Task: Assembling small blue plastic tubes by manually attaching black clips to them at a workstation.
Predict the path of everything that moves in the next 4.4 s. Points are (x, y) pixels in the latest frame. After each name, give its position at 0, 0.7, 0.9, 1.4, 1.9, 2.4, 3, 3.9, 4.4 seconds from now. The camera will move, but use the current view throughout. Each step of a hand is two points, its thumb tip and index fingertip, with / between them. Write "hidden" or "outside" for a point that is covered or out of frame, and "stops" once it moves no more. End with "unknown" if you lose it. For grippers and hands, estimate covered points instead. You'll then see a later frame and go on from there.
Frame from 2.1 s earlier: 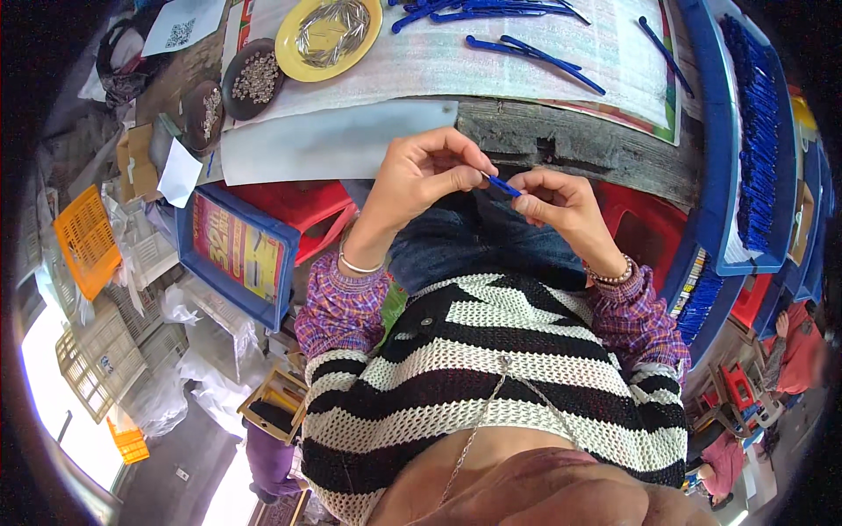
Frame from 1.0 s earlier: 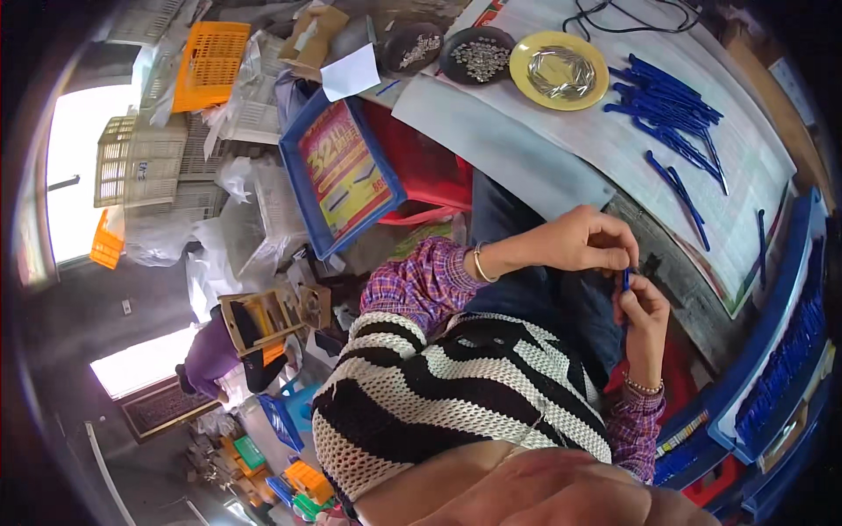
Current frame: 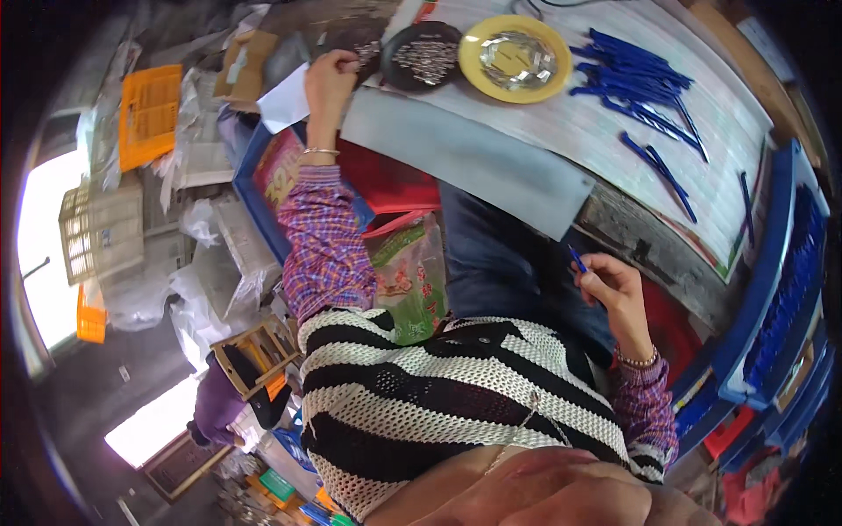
long blue plastic piece with hooked end: (579, 263) (593, 260) (583, 268) (592, 275) (587, 274) (586, 274) (588, 270) (596, 282) (573, 291)
left hand: (351, 64)/(350, 57) (466, 112)/(469, 104) (568, 239)/(574, 234) (581, 268)/(584, 264) (577, 265)/(581, 263) (576, 267)/(578, 266) (576, 268)/(576, 263) (577, 292)/(585, 279) (574, 315)/(574, 297)
right hand: (586, 273)/(579, 266) (601, 270)/(607, 257) (602, 276)/(606, 267) (610, 284)/(612, 272) (607, 285)/(609, 273) (606, 286)/(608, 273) (609, 281)/(609, 270) (601, 289)/(610, 278) (579, 311)/(588, 293)

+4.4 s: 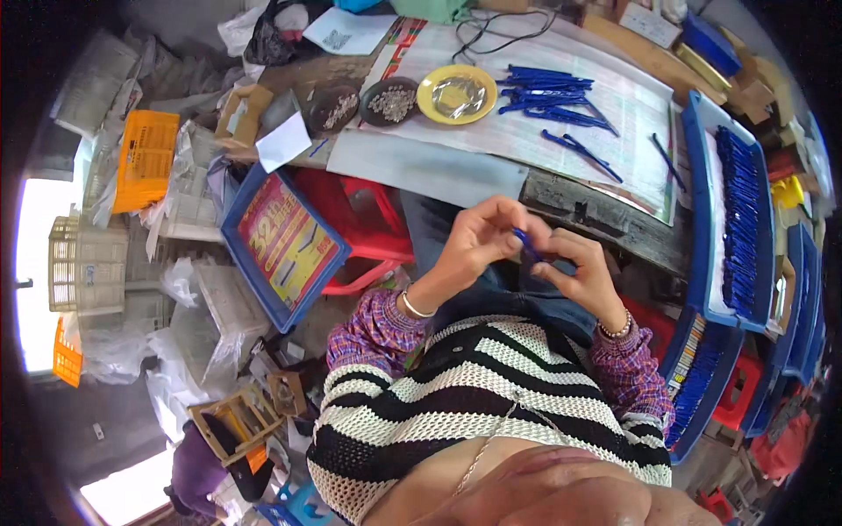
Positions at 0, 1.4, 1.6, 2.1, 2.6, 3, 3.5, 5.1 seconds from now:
long blue plastic piece with hooked end: (524, 241) (474, 221) (476, 220) (489, 205) (548, 202) (556, 205) stops
left hand: (526, 246)/(523, 235) (468, 225)/(469, 221) (469, 224)/(471, 220) (484, 208)/(485, 202) (538, 208)/(543, 196) (549, 208)/(556, 198) (546, 204)/(552, 195) (553, 208)/(559, 200)
right hand: (537, 268)/(540, 249) (419, 126)/(404, 124) (415, 122)/(407, 123) (494, 148)/(488, 140) (564, 204)/(564, 200) stops

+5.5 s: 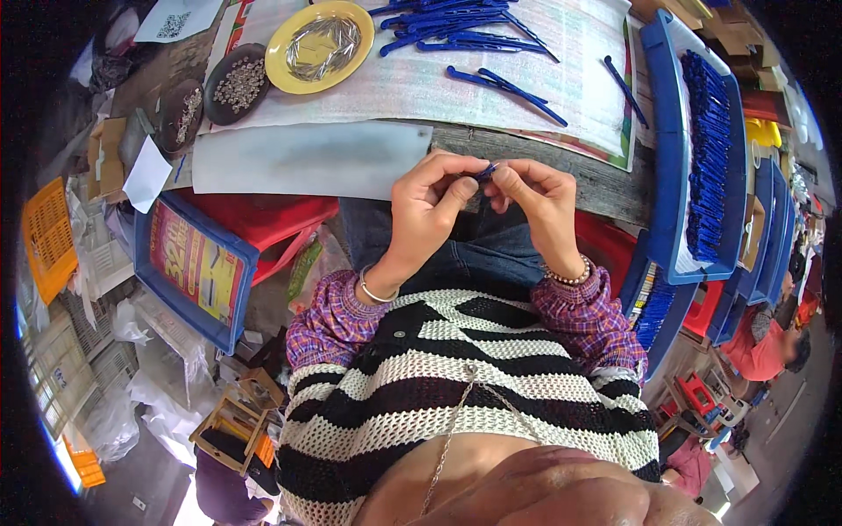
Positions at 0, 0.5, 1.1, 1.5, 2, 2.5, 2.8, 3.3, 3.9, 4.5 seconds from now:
long blue plastic piece with hooked end: (484, 172) (486, 168) (482, 168) (476, 166) (377, 160) (321, 156) (362, 144) (477, 176) (556, 203) (643, 341)
left hand: (473, 183)/(482, 168) (475, 176)/(483, 165) (468, 175)/(472, 167) (463, 173)/(468, 162) (367, 162)/(370, 151) (368, 144)/(372, 140) (422, 139)/(425, 132) (459, 179)/(467, 172) (522, 217)/(545, 182) (527, 231)/(547, 213)
right hand: (499, 172)/(489, 171) (502, 166)/(499, 152) (492, 180)/(497, 170) (485, 180)/(495, 174) (494, 186)/(495, 188) (486, 188)/(488, 191) (493, 184)/(487, 182) (484, 186)/(481, 174) (573, 224)/(555, 213) (670, 337)/(664, 326)

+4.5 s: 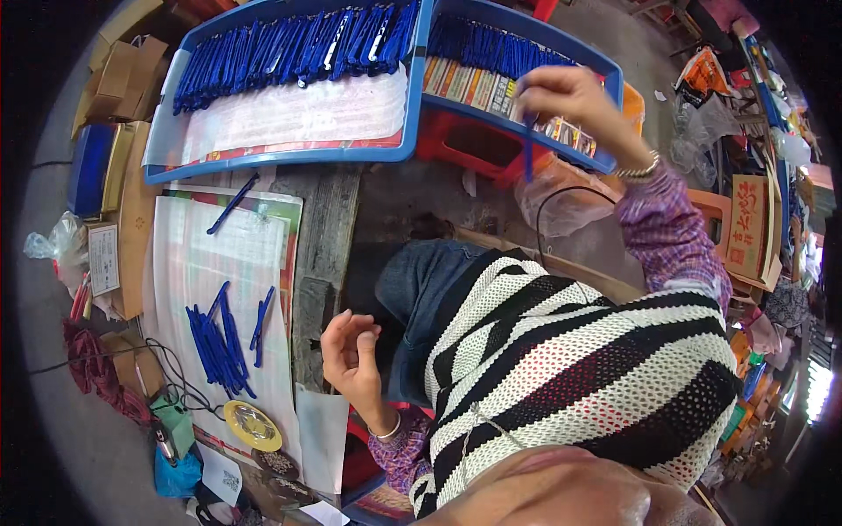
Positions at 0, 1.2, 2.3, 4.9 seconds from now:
long blue plastic piece with hooked end: (529, 145) (601, 105) hidden hidden
left hand: (365, 331)/(347, 313) (372, 328)/(362, 310) (394, 312)/(386, 298) (343, 406)/(331, 401)
right hand: (523, 100)/(514, 99) (602, 125)/(601, 101) (528, 74)/(508, 48) unknown

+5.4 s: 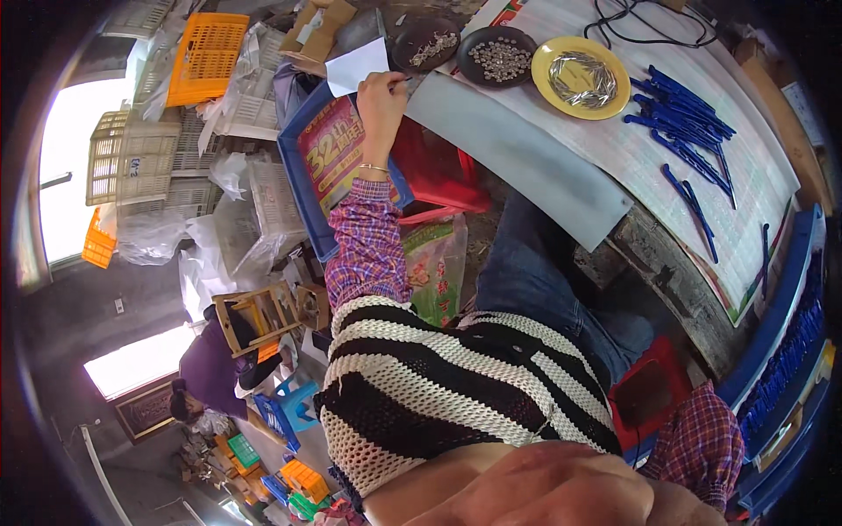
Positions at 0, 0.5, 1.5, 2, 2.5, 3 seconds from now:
short thin blue stick: (400, 82) (477, 115) (707, 313) (680, 322) (674, 326) (674, 329)
left hand: (399, 83)/(398, 75) (413, 91)/(410, 74) (671, 293)/(677, 287) (654, 308)/(660, 302) (655, 317)/(658, 307) (654, 319)/(657, 309)

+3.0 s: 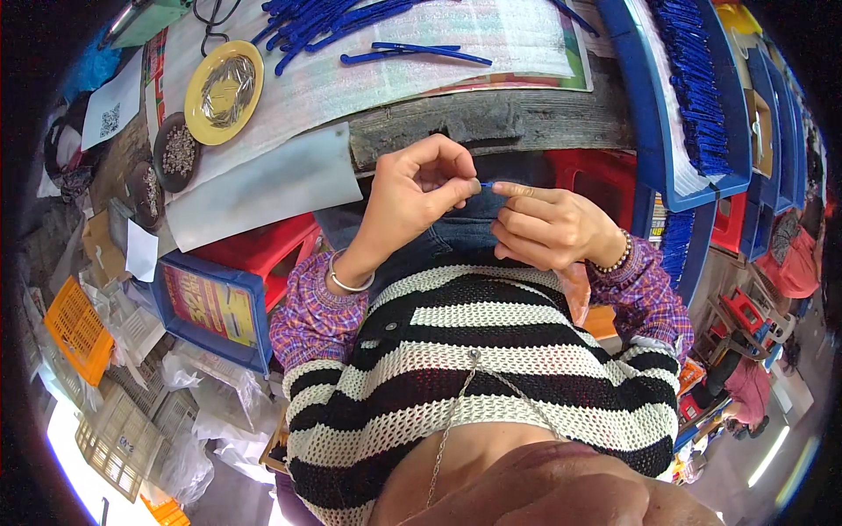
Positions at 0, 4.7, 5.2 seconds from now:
short thin blue stick: (485, 185) (163, 244) (163, 244)
left hand: (477, 184)/(468, 174) (206, 163)/(204, 154) (251, 87)/(251, 69)

